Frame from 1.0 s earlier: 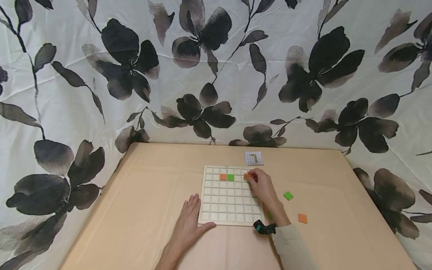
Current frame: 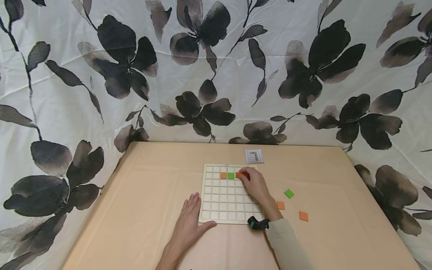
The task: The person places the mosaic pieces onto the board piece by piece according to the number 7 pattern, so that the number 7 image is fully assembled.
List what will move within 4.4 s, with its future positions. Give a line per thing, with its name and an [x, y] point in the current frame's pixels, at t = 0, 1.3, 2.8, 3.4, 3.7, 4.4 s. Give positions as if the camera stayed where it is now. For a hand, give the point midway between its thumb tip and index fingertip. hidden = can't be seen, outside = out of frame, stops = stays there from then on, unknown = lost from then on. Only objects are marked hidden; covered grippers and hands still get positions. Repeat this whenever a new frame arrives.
right hand: [238, 175] [239, 171] [244, 170] [255, 172] [260, 173] [271, 175]

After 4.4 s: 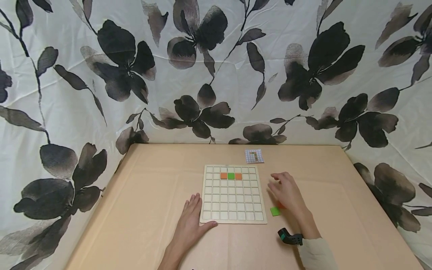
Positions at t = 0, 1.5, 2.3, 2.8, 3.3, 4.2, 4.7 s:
right hand: [270, 181] [288, 190] [290, 194] [290, 195] [289, 194] [288, 192] [287, 190]

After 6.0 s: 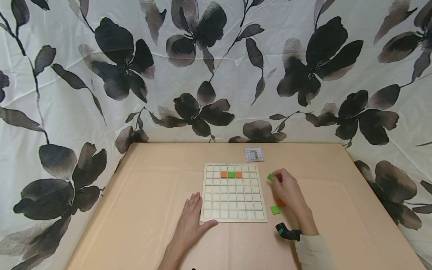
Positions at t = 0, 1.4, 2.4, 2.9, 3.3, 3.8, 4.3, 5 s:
green square mosaic tile: [271, 176] [255, 174] [245, 178] [242, 180] [240, 180] stops
right hand: [273, 178] [257, 174] [246, 178] [242, 180] [240, 181] stops

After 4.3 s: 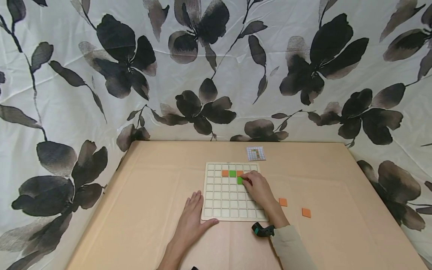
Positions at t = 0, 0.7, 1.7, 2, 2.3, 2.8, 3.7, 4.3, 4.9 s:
right hand: [240, 180] [240, 182] [241, 181] [243, 180] [246, 181] [251, 181] [263, 182] [272, 187] [278, 194]

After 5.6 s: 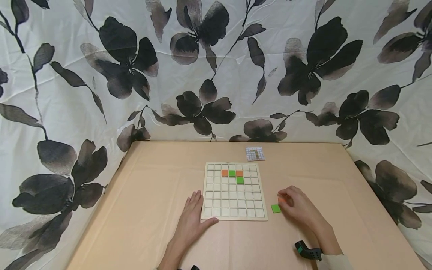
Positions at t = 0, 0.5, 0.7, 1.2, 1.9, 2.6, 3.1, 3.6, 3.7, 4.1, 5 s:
orange square mosaic tile: [281, 201] [282, 201] [282, 201] [282, 200] [282, 197] [275, 191] [267, 187] [258, 188] [257, 188] [251, 188] [242, 190]
right hand: [279, 199] [279, 203] [279, 203] [280, 202] [281, 199] [274, 193] [266, 188] [258, 189] [256, 189] [250, 189] [242, 191]

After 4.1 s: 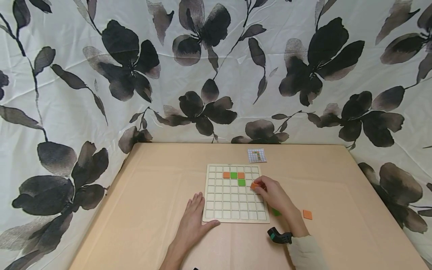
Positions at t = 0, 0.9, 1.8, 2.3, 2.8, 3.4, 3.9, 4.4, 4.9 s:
orange square mosaic tile: [254, 186] [245, 188] [242, 190] stops
right hand: [253, 187] [246, 190] [242, 191] [241, 193] [241, 193] [242, 193] [246, 190] [249, 190] [255, 190]

